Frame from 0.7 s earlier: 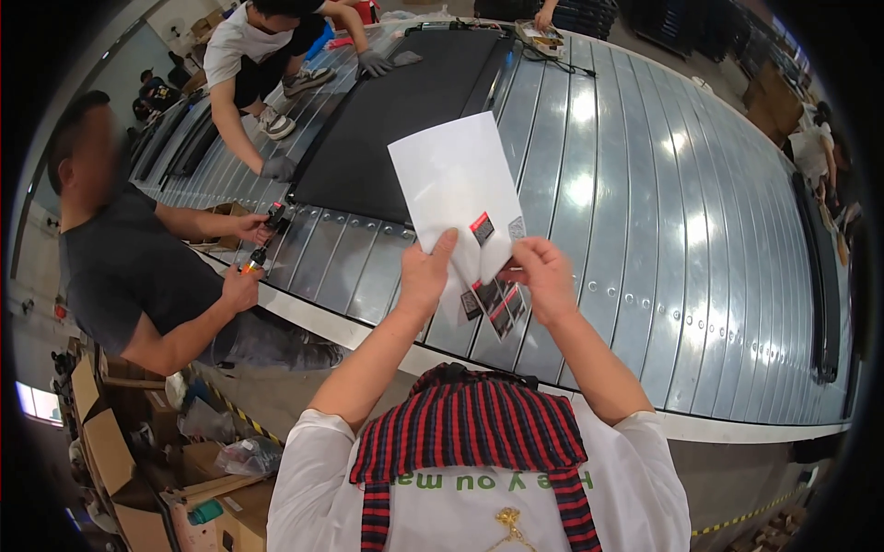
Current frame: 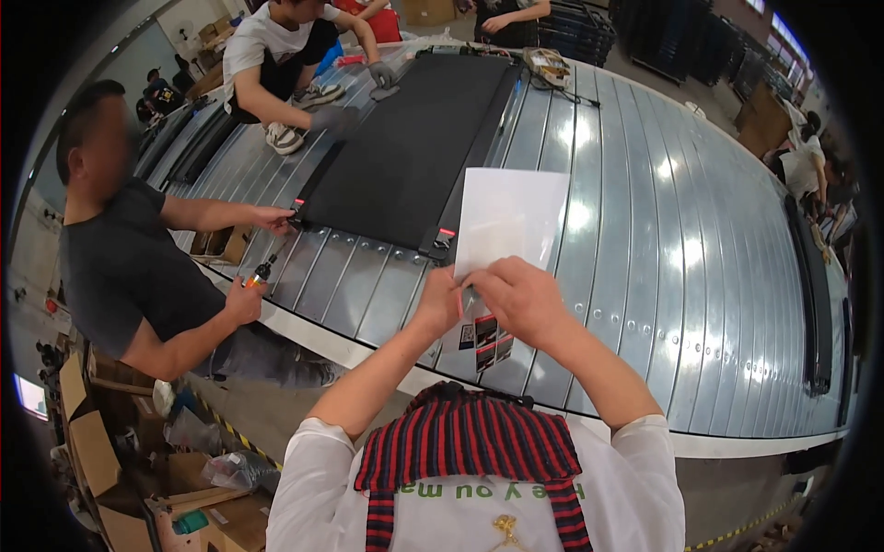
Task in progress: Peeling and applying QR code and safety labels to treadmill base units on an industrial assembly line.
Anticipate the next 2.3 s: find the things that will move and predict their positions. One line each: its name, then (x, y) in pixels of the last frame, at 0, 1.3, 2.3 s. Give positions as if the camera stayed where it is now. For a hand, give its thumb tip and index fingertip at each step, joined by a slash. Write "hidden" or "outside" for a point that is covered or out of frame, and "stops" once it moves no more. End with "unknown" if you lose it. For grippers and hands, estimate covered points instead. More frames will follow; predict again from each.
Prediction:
white label backing sheet: (504, 248) (482, 254) (445, 256)
left hand: (480, 274)/(483, 270) (477, 289)/(477, 279) (406, 280)/(406, 276)
right hand: (490, 291)/(478, 281) (502, 221)/(548, 182) (481, 283)/(501, 247)

